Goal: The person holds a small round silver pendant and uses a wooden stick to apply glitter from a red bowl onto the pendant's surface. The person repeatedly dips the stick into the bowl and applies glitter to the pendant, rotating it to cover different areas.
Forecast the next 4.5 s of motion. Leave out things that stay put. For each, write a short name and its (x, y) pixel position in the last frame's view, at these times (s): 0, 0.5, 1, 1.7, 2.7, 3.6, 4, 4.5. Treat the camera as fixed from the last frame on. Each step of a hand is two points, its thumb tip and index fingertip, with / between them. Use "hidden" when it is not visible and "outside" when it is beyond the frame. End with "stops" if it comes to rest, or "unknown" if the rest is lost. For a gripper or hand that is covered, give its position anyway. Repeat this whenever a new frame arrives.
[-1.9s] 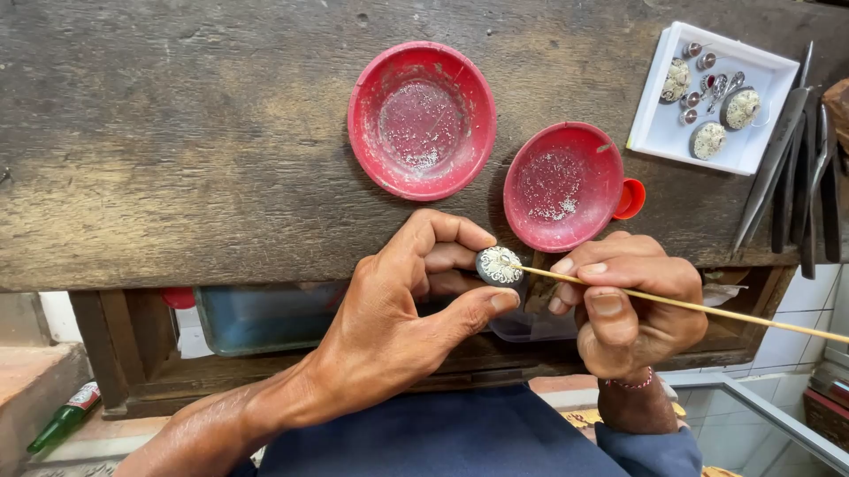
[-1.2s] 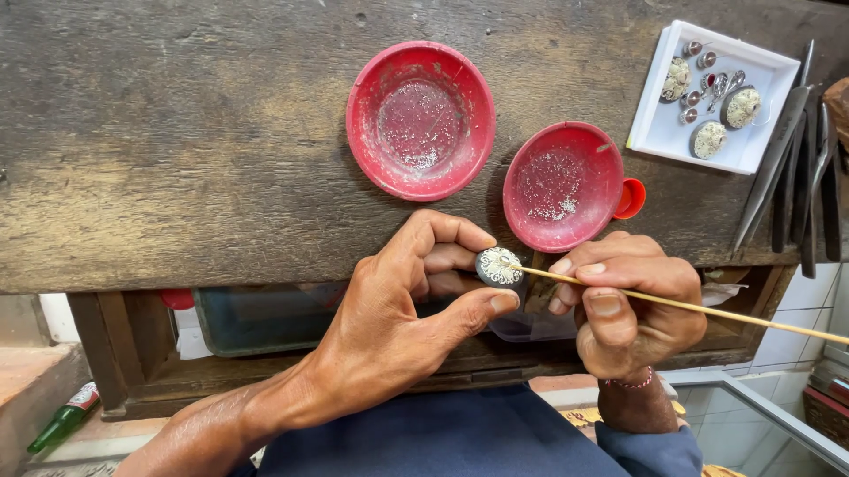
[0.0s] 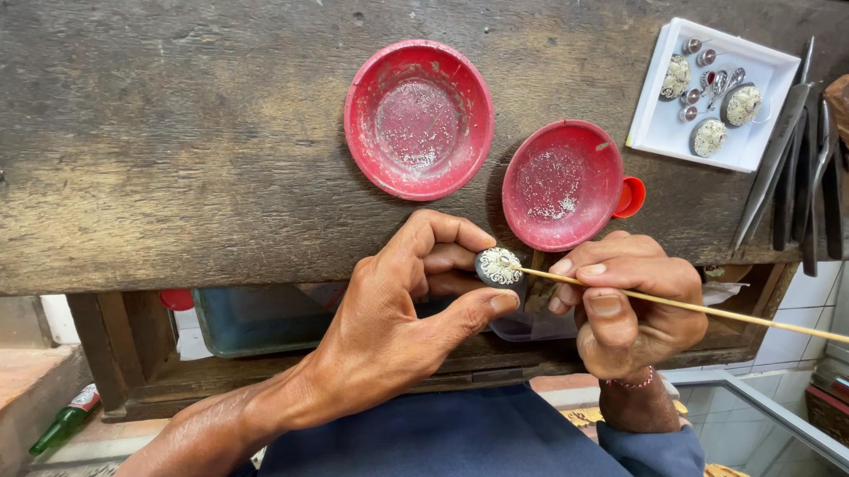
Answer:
thin wooden stick: (679, 303) (678, 305) (729, 302) (803, 272) (796, 272) (740, 294) (697, 296) (691, 302)
left hand: (508, 304)/(484, 252) (508, 305)/(483, 253) (498, 289)/(501, 235) (504, 303)/(509, 237) (505, 313)/(496, 253) (515, 295)/(507, 242) (512, 299)/(492, 248) (516, 303)/(489, 252)
right hand: (602, 284)/(592, 274) (606, 286)/(603, 276) (674, 274)/(673, 261) (714, 215)/(698, 213) (717, 218)/(704, 213) (691, 280)/(676, 273) (624, 279)/(612, 269) (613, 279)/(602, 272)

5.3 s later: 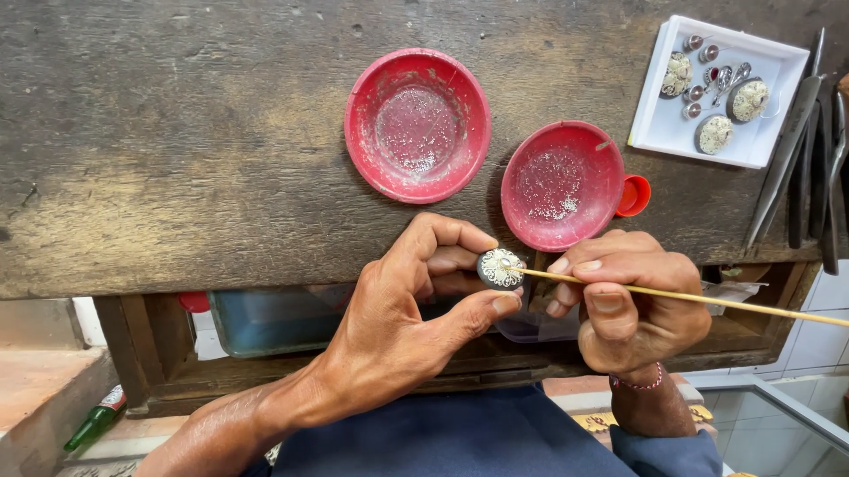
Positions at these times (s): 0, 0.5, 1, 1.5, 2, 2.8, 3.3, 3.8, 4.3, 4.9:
thin wooden stick: (681, 295) (686, 291) (686, 283) (681, 274) (686, 272) (689, 277) (660, 281) (711, 277) (722, 269) (720, 255)
left hand: (512, 305)/(487, 254) (511, 306)/(488, 254) (511, 305)/(490, 251) (511, 308)/(494, 252) (512, 307)/(497, 251) (515, 300)/(501, 244) stops
right hand: (606, 276)/(593, 271) (619, 278)/(604, 272) (612, 272)/(599, 267) (617, 269)/(597, 264) (620, 269)/(596, 261) (651, 230)/(655, 211) (632, 269)/(623, 238) (665, 242)/(665, 229) (664, 237)/(662, 230) (671, 229)/(669, 225)

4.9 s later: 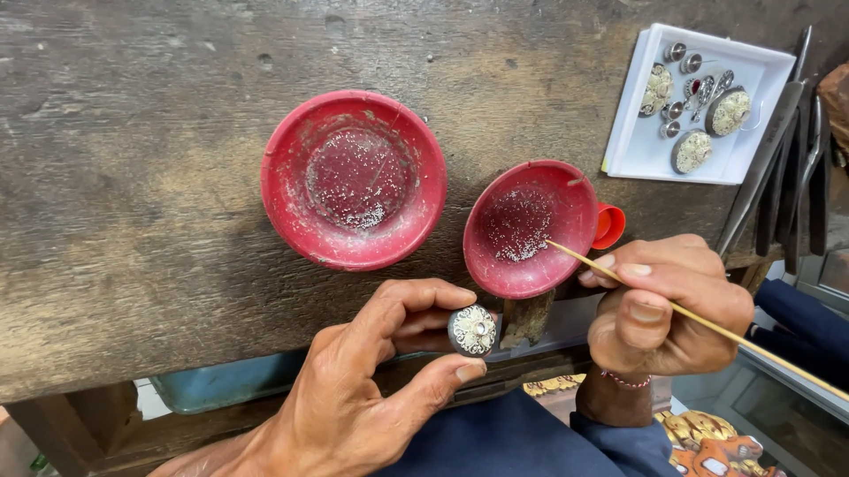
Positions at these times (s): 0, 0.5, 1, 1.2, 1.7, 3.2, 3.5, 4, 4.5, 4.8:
thin wooden stick: (700, 319) (698, 314) (703, 313) (703, 314) (700, 312) (703, 300) (702, 299) (698, 298) (699, 300) (692, 299)
right hand: (650, 290)/(645, 274) (641, 282)/(631, 265) (637, 280)/(622, 264) (637, 282)/(621, 265) (635, 279)/(619, 264) (647, 269)/(639, 261) (647, 270)/(636, 261) (641, 267)/(630, 258) (642, 272)/(635, 260) (640, 270)/(639, 262)

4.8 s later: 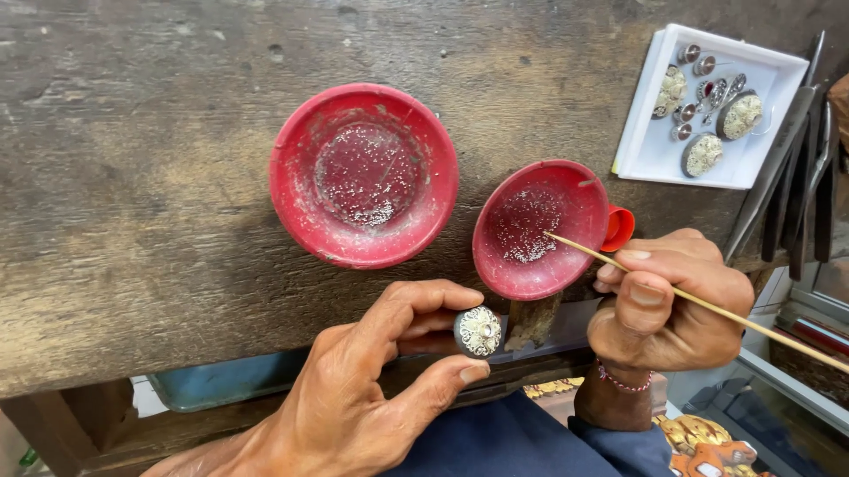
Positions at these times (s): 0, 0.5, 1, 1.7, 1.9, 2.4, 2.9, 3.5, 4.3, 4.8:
thin wooden stick: (700, 302) (698, 303) (699, 302) (705, 314) (706, 316) (700, 318) (697, 320) (696, 319) (701, 317) (710, 310)
right hand: (649, 271)/(646, 264) (646, 274)/(645, 263) (647, 273)/(642, 265) (646, 285)/(636, 271) (643, 287)/(626, 269) (637, 286)/(620, 268) (630, 285)/(615, 269) (632, 285)/(613, 269) (638, 282)/(629, 269) (653, 275)/(644, 263)

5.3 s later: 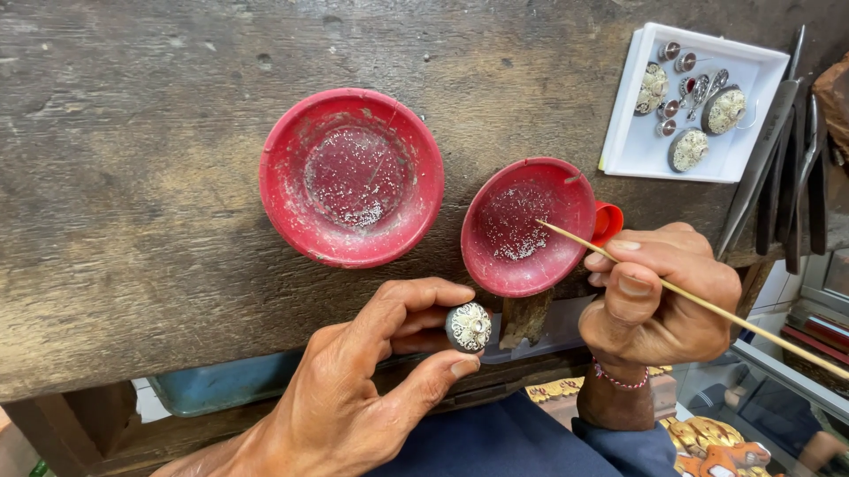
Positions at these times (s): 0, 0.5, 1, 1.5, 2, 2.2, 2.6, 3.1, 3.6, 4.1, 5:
thin wooden stick: (695, 299) (699, 292) (696, 296) (692, 295) (700, 285) stops
right hand: (638, 265)/(634, 254) (648, 258)/(642, 251) (640, 264)/(631, 252) (638, 262)/(628, 254) (655, 254)/(649, 248) (656, 251)/(653, 247) (654, 254)/(646, 250) (649, 254)/(640, 246) (641, 252)/(638, 248) (652, 250)/(646, 248) (645, 250)/(641, 246)

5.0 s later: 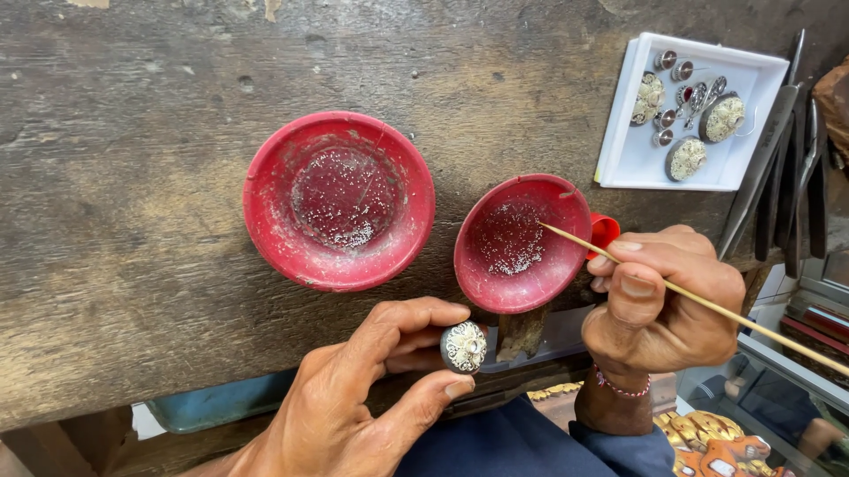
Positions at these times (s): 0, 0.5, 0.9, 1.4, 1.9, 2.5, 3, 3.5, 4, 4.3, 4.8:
thin wooden stick: (696, 299) (698, 302) (702, 303) (721, 344) (672, 379) (659, 383) (652, 372) (652, 374) (648, 379) (646, 384) (642, 390)
left hand: (460, 388)/(458, 313) (461, 388)/(459, 312) (463, 388)/(458, 310) (461, 384)/(453, 312) (455, 390)/(446, 323) (463, 391)/(440, 334) (461, 394)/(441, 330) (465, 396)/(443, 333) (462, 396)/(443, 338) stops
right hand: (640, 266)/(637, 258) (642, 266)/(636, 258) (647, 271)/(644, 260) (671, 329)/(646, 301) (605, 366)/(589, 338) (578, 363)/(572, 342) (579, 354)/(571, 337) (580, 353)/(576, 338) (580, 357)/(578, 343) (580, 362)/(584, 348) (577, 371)/(579, 357)

